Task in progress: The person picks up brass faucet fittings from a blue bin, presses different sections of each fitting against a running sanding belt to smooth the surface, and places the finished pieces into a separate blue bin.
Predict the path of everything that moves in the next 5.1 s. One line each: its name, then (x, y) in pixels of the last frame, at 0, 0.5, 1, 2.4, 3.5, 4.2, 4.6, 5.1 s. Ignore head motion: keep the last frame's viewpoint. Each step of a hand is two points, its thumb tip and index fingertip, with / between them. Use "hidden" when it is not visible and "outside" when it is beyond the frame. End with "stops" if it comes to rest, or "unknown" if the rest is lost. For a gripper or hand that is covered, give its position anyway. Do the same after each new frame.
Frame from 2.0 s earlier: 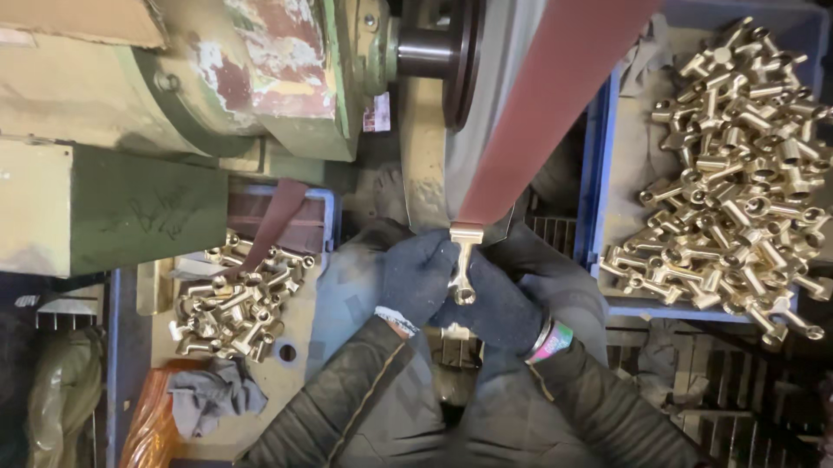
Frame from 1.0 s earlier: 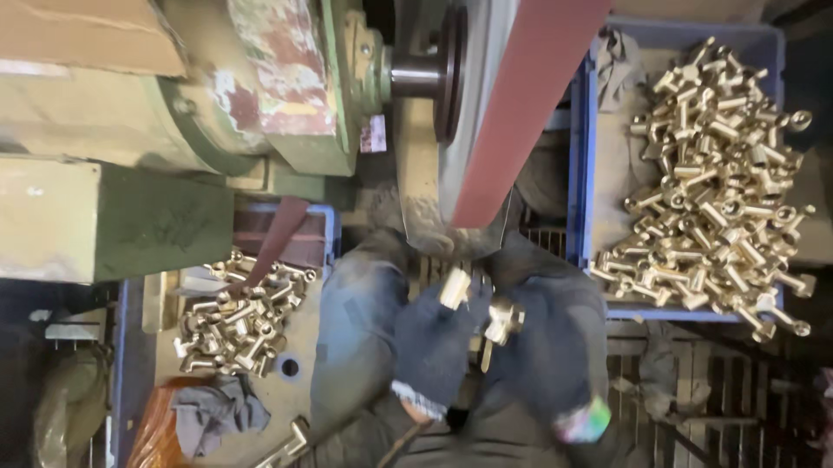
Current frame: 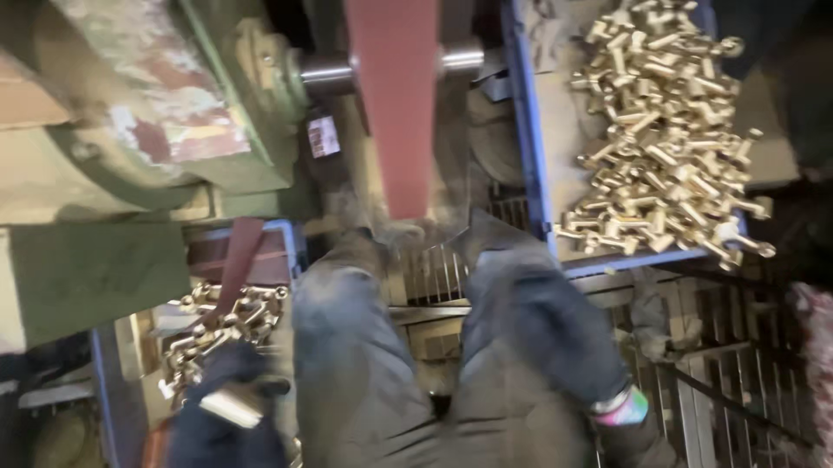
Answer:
brass faucet fitting: hidden hidden (633, 269) (419, 268) (406, 243) (454, 288) (451, 219) (435, 316)
left hand: (266, 385)/(257, 353) (258, 341)/(242, 315) (329, 359)/(319, 336) (409, 240)/(417, 243) (389, 230)/(401, 229) (427, 288)/(432, 276) (421, 224)/(427, 216) (415, 305)/(410, 277)
right hand: (520, 315)/(520, 295) (554, 232)/(557, 219) (636, 289)/(659, 271) (402, 275)/(391, 259) (388, 255)/(384, 255) (461, 302)/(457, 246) (450, 225)/(443, 200) (431, 337)/(419, 314)

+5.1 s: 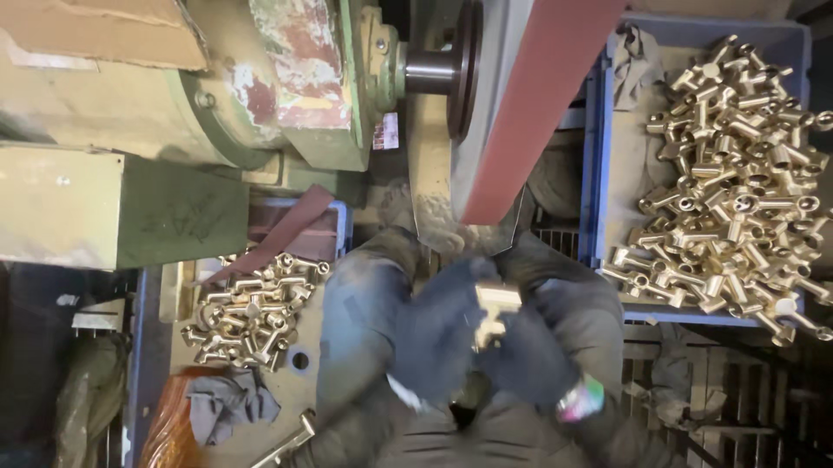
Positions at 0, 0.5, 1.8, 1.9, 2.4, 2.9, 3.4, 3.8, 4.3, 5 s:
brass faucet fitting: (491, 325) (472, 260) (483, 311) (488, 328) (512, 240) (518, 272) (469, 352) (473, 275) (473, 271) (465, 245)
left hand: (486, 309)/(483, 282) (458, 242)/(469, 244) (472, 282)/(480, 267) (483, 308)/(489, 280) (482, 242)/(489, 238) (455, 280)/(475, 267) (458, 321)/(463, 310) (464, 245)/(465, 241) (464, 243)/(473, 244) (447, 231)/(458, 235)
right hand: (475, 345)/(467, 320) (462, 267)/(454, 253) (462, 332)/(462, 285) (466, 350)/(475, 296) (512, 252)/(507, 223) (532, 283)/(527, 233) (455, 365)/(451, 331) (455, 288)/(445, 255) (460, 280)/(452, 261) (449, 252)/(439, 252)

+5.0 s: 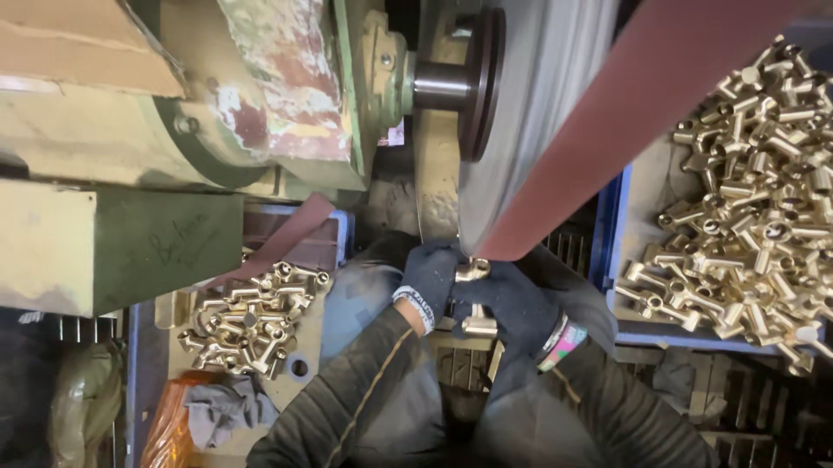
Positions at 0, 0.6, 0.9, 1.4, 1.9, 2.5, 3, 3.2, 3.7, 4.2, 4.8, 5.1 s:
brass faucet fitting: (474, 276) (498, 382) (524, 300) (522, 289) (481, 319) (479, 284) (473, 321) (475, 285) (489, 359) (521, 280) (454, 360) (259, 325)
left hand: (455, 255)/(466, 258) (499, 360)/(500, 350) (495, 296)/(502, 287) (492, 288)/(503, 282) (477, 282)/(484, 275) (467, 268)/(477, 267) (466, 274)/(473, 272) (460, 262)/(471, 265) (478, 344)/(486, 316) (495, 278)/(502, 274) (419, 359)/(407, 314) (261, 344)/(257, 309)
right hand: (457, 289)/(446, 286) (495, 390)/(519, 338) (520, 311)/(519, 265) (520, 296)/(519, 263) (465, 339)/(459, 296) (469, 305)/(458, 280) (453, 340)/(449, 291) (462, 308)/(451, 282) (459, 382)/(472, 320) (523, 287)/(524, 255) (546, 370)/(545, 340) (652, 341)/(658, 312)

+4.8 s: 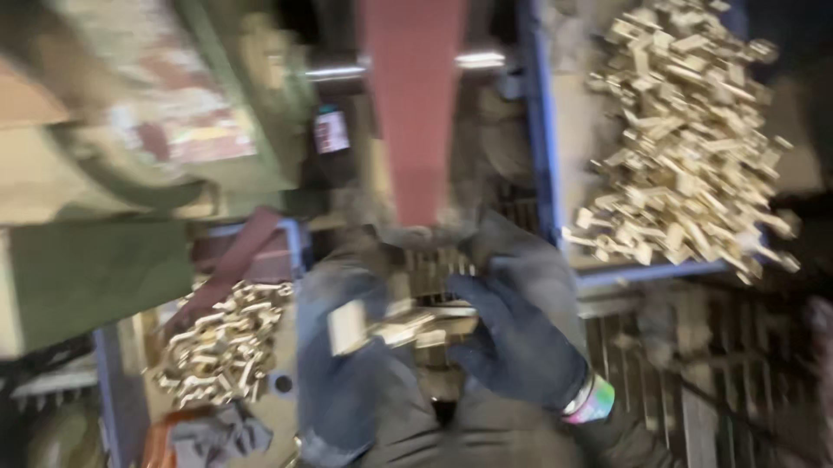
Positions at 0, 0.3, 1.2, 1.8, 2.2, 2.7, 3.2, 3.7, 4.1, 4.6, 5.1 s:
brass faucet fitting: (406, 328) (209, 336) hidden hidden hidden hidden hidden hidden hidden hidden hidden
brass faucet fitting: hidden hidden (669, 316) (446, 366) (425, 275) (422, 245) (416, 279) (418, 265) (444, 333) (460, 224) (439, 329)
left hand: (372, 334)/(352, 294) (216, 355)/(204, 321) (431, 379)/(430, 343) (433, 364)/(444, 331) (412, 251)/(410, 235) (413, 240)/(419, 238) (406, 249)/(410, 240) (410, 247)/(415, 237) (429, 327)/(429, 305) (429, 229)/(436, 219) (421, 322)/(423, 305)
right hand: (484, 312)/(474, 284) (594, 271)/(593, 243) (679, 360)/(702, 345) (429, 389)/(427, 351) (408, 301)/(403, 263) (406, 266)/(398, 262) (397, 301)/(386, 261) (403, 281)/(400, 269) (435, 337)/(441, 293) (459, 225)/(464, 203) (422, 357)/(411, 321)

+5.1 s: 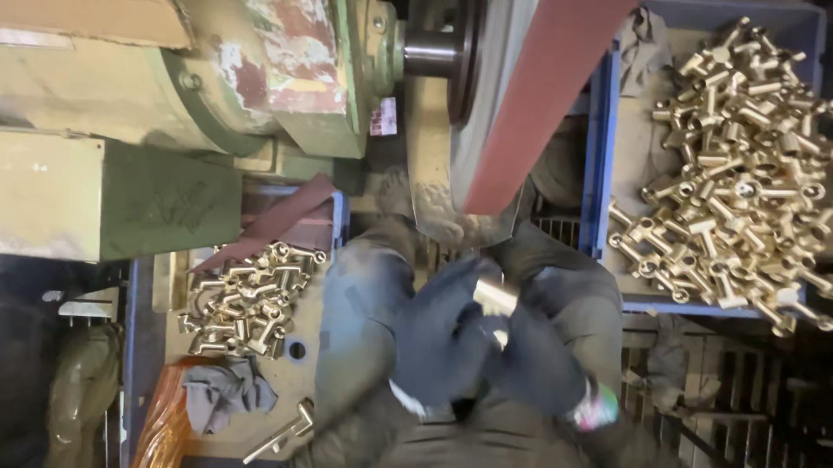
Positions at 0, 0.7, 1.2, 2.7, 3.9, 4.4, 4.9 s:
brass faucet fitting: (496, 320) (483, 247) (472, 265) (470, 269) (531, 297) (465, 403) (477, 271)
left hand: (484, 308)/(487, 292) (462, 241)/(467, 241) (466, 240)/(477, 231) (460, 241)/(472, 235) (462, 308)/(484, 287) (452, 382)/(468, 351) (467, 243)/(469, 238)
right hand: (470, 345)/(465, 308) (478, 255)/(465, 246) (451, 289)/(447, 260) (461, 279)/(450, 254) (548, 304)/(557, 239) (448, 429)/(445, 383) (454, 290)/(449, 247)

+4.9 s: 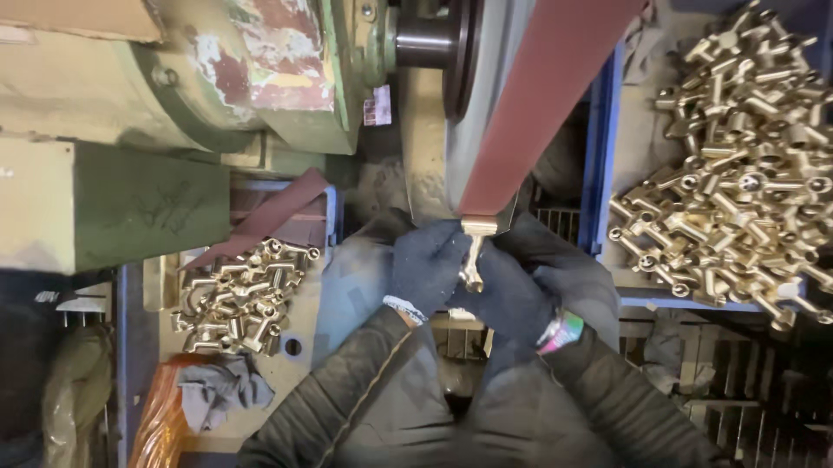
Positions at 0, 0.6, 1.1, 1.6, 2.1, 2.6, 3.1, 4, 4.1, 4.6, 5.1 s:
brass faucet fitting: (471, 270) (466, 287) (460, 261) (484, 313) (514, 247) (513, 266) (470, 275) (468, 276) (461, 273) (465, 268) (509, 289)
left hand: (461, 241)/(464, 235) (456, 234)/(463, 230) (449, 222)/(457, 223) (464, 294)/(472, 279) (483, 244)/(490, 236) (484, 264)/(483, 251) (463, 234)/(471, 229) (457, 239)/(462, 232) (453, 232)/(460, 230) (455, 236)/(468, 228) (483, 290)/(490, 280)
right hand: (448, 291)/(442, 246) (452, 295)/(445, 254) (442, 274)/(432, 242) (458, 326)/(463, 274) (517, 256)/(521, 220) (511, 283)/(512, 235) (453, 290)/(444, 245) (448, 295)/(439, 250) (449, 293)/(437, 246) (450, 292)/(446, 252) (520, 306)/(531, 258)

